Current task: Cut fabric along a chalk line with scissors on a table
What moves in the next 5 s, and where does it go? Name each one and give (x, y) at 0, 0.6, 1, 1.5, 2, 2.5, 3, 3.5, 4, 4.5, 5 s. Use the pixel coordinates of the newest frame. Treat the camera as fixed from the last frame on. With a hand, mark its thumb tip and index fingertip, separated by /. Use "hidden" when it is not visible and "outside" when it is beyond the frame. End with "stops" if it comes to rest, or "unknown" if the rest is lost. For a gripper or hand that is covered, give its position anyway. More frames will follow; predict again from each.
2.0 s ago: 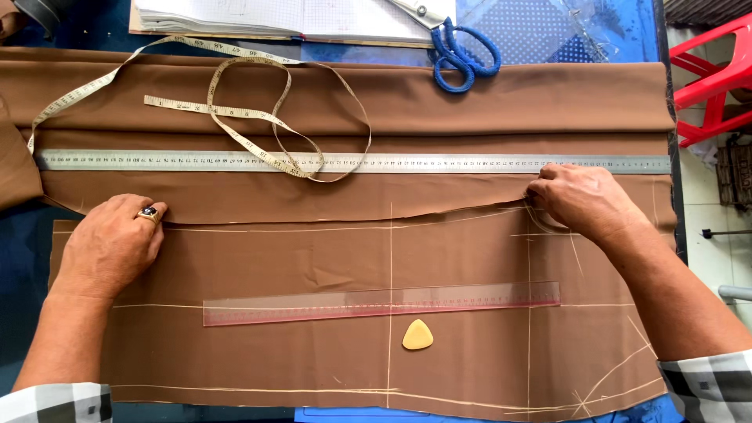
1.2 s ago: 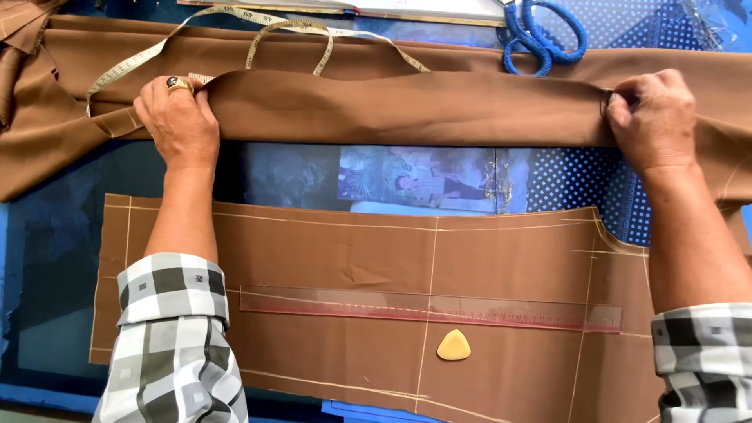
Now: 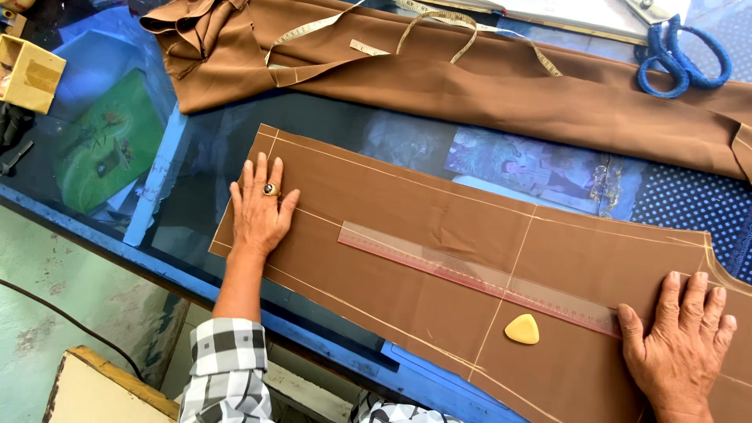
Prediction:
large brown fabric length: (476, 85) (476, 85) (476, 85) (476, 85) (480, 80) (544, 102) outside stops
clear pink plastic ruler: (508, 290) (508, 290) (498, 286) (501, 292) (545, 347) (632, 419) outside outside (596, 375) outside outside
yellow triangular tailor's chalk: (522, 329) (522, 329) (519, 334) (615, 368) outside outside outside outside (638, 372) (633, 365) (633, 365)
blue-handled tailor's scissors: (660, 29) (660, 29) (660, 29) (660, 29) (660, 29) (660, 29) (660, 29) (660, 29) (660, 29) (660, 29) (712, 35)
left hand: (296, 193)/(279, 161) (411, 243)/(412, 220) (476, 291)/(480, 265) (478, 291)/(475, 268) (524, 334)/(504, 325) (574, 395)/(558, 390) (734, 408)/outside outside outside (688, 418)/(684, 398) (695, 350)/(692, 323)
right hand: (621, 313)/(675, 277) (563, 345)/(588, 319) (511, 347)/(537, 329) (601, 368)/(610, 364) outside outside outside outside (645, 382)/(659, 365) (693, 110)/(693, 82) (750, 62)/outside

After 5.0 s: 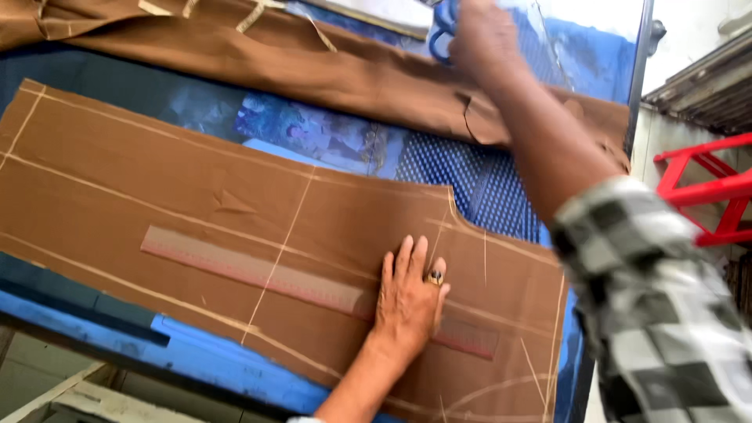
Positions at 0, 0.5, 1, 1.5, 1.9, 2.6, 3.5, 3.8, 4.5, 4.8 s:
blue-handled tailor's scissors: (444, 21) (717, 396) outside (687, 419) (684, 408) (685, 380) (715, 328) (699, 311) (671, 261) (579, 246)
left hand: (446, 287)/(441, 262) (501, 374)/(492, 379) outside outside outside (565, 399)/(571, 393) (586, 295)/(583, 294) (577, 283)/(580, 282) (566, 282)/(564, 287) (492, 366)/(490, 344)
right hand: (471, 46)/(471, 29) outside outside outside outside/(705, 420) (733, 411)/(718, 404) outside/(750, 371) (738, 341)/(730, 341) (702, 292)/(687, 271) (607, 303)/(584, 239)

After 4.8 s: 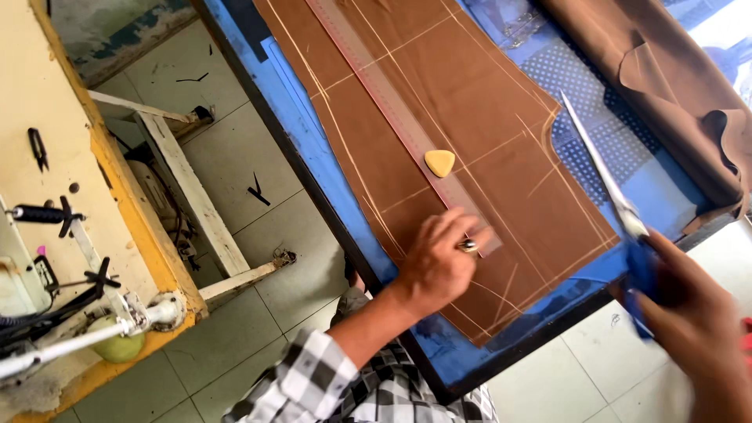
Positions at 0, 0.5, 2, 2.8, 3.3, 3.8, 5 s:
clear pink plastic ruler: (394, 100) (394, 100) (394, 100) (401, 97) (398, 108) (400, 115) (383, 152)
yellow triangular tailor's chalk: (439, 162) (439, 162) (444, 165) (443, 156) (443, 156) (447, 165) (425, 199)
blue-handled tailor's scissors: (632, 226) (463, 64) (472, 73) (437, 52) (444, 71) (444, 71) (440, 83)
left hand: (476, 247)/(488, 233) (395, 238)/(371, 173) (393, 204)/(384, 163) (362, 80)/(379, 64) (363, 89)/(381, 68) (362, 86)/(380, 65) (437, 92)/(449, 71)
right hand: (611, 298)/(639, 235) (477, 119)/(484, 87) (428, 179)/(457, 167) (437, 51)/(452, 40) (470, 107)/(483, 89) (438, 170)/(457, 156) (425, 197)/(427, 204)

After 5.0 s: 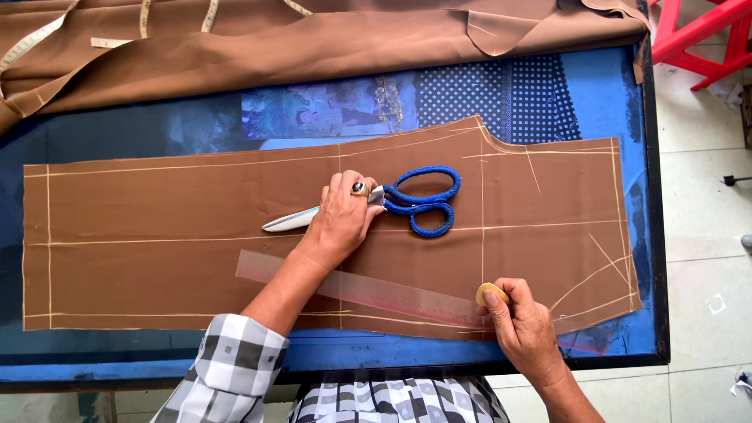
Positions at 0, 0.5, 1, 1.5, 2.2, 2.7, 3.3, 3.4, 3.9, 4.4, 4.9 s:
clear pink plastic ruler: (423, 303) (415, 309) (422, 319) (429, 318) (367, 220) (294, 197) (227, 90) (260, 106) (300, 155) (287, 193) (297, 196)
yellow triangular tailor's chalk: (490, 295) (489, 300) (492, 308) (498, 303) (460, 210) (520, 92) (458, 126) (435, 175) (483, 141) (476, 110) (486, 99)
blue-handled tailor's scissors: (374, 201) (372, 203) (387, 214) stops
left hand: (382, 211)/(372, 192) (376, 211)/(375, 198) (395, 217)/(392, 206) (401, 227)/(398, 196) (328, 227)/(321, 205) (255, 211)/(244, 217) (192, 83)/(155, 78) (146, 19)/outside (320, 175)/(324, 154) (260, 206)/(244, 210) (253, 209)/(255, 214)
right hand: (490, 295)/(492, 293) (488, 300)/(489, 300) (493, 308)/(494, 308) (496, 305)/(497, 305) (459, 206)/(464, 210) (521, 89)/(523, 86) (466, 131)/(464, 128) (448, 166)/(443, 162) (480, 144)/(483, 147) (476, 117)/(466, 115) (494, 96)/(487, 90)

